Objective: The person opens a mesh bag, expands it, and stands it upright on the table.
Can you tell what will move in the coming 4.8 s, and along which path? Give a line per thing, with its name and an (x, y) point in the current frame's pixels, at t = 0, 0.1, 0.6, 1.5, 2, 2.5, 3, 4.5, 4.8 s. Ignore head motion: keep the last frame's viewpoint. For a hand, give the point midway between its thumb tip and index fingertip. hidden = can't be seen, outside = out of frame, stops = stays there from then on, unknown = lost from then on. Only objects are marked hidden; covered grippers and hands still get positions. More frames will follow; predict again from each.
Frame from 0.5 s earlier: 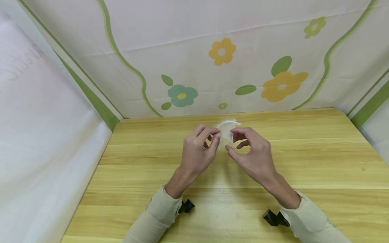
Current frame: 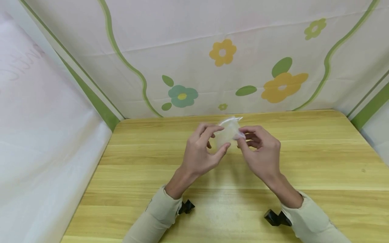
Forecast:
small white mesh drawstring bag: (229, 132) (231, 127) (226, 127) (228, 134) (226, 139) (226, 136) (228, 125) (226, 143) (224, 151)
left hand: (226, 137) (224, 136) (219, 132) (221, 134) (221, 136) (219, 134) (217, 134) (217, 137) (217, 146)
right hand: (239, 134) (243, 133) (237, 135) (236, 134) (233, 137) (231, 140) (243, 130) (236, 141) (234, 150)

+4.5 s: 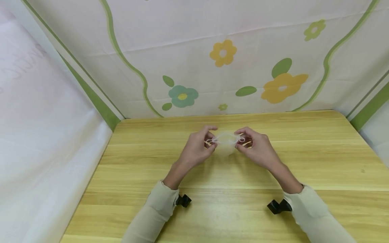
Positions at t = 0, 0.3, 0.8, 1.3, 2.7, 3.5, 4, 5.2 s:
small white mesh drawstring bag: (226, 143) (225, 151) stops
left hand: (218, 137) (217, 146) (216, 147) (212, 143) (217, 148) (216, 149) (218, 151) (216, 153)
right hand: (236, 141) (234, 150) (236, 148) (236, 146) (231, 148) (233, 149) (231, 149) (232, 153)

